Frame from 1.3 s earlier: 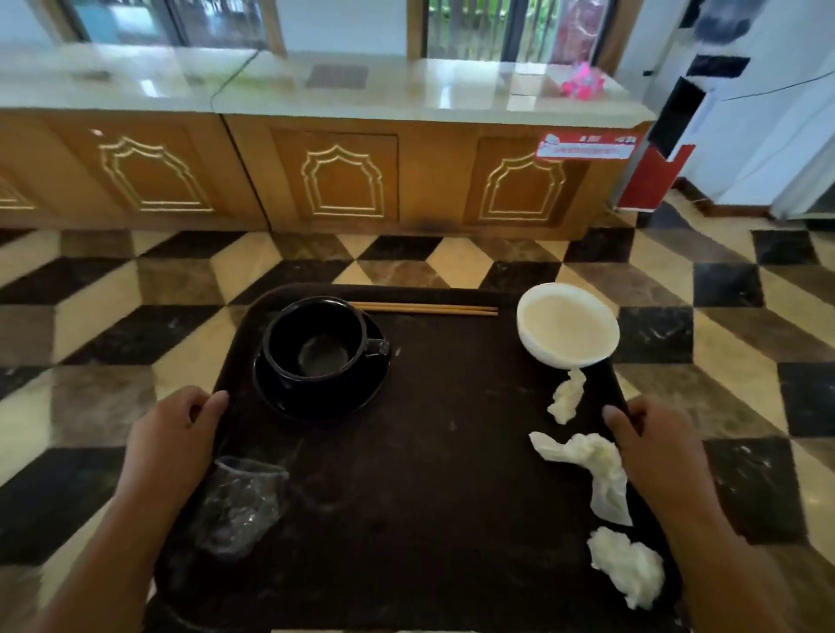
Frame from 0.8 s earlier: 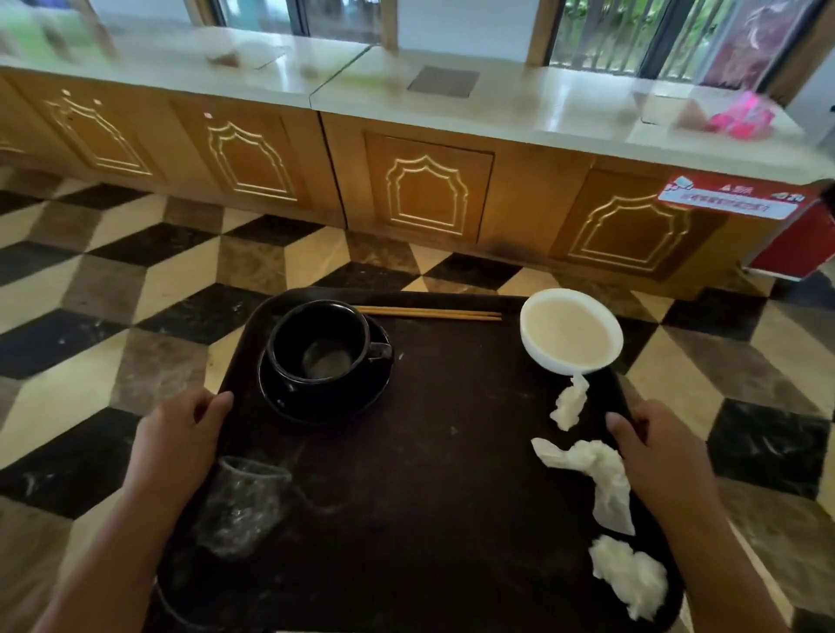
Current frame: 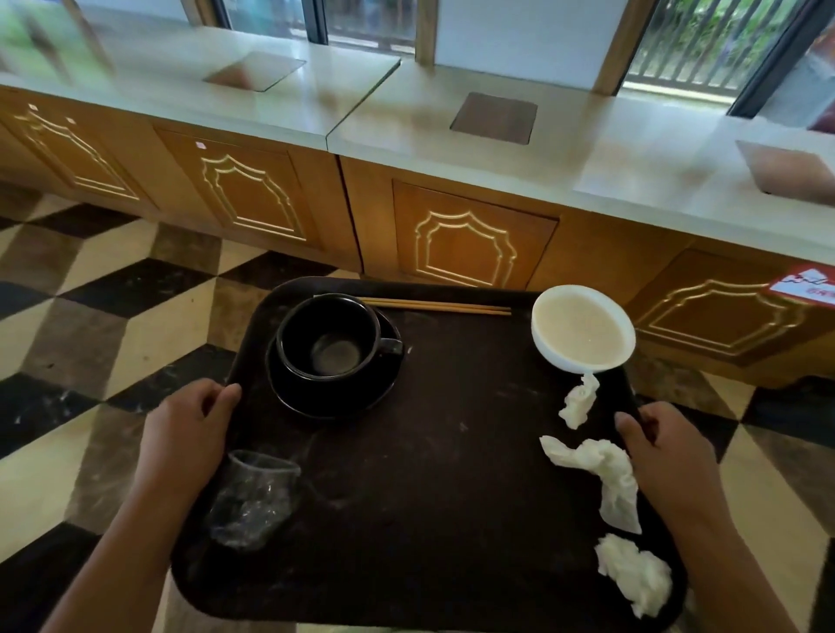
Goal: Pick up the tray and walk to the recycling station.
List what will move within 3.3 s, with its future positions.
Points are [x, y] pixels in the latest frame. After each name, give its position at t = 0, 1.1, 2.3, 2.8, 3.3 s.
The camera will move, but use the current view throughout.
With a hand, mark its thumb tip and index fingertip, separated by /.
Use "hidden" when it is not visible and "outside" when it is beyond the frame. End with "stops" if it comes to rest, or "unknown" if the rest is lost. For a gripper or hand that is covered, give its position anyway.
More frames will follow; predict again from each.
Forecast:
dark brown serving tray: [433, 441] [459, 160] [484, 133] stops
left hand: [238, 384]/[243, 405] [365, 133]/[366, 143] [424, 114]/[422, 121] stops
right hand: [617, 414]/[624, 423] [553, 154]/[556, 159] [551, 142]/[552, 145] stops

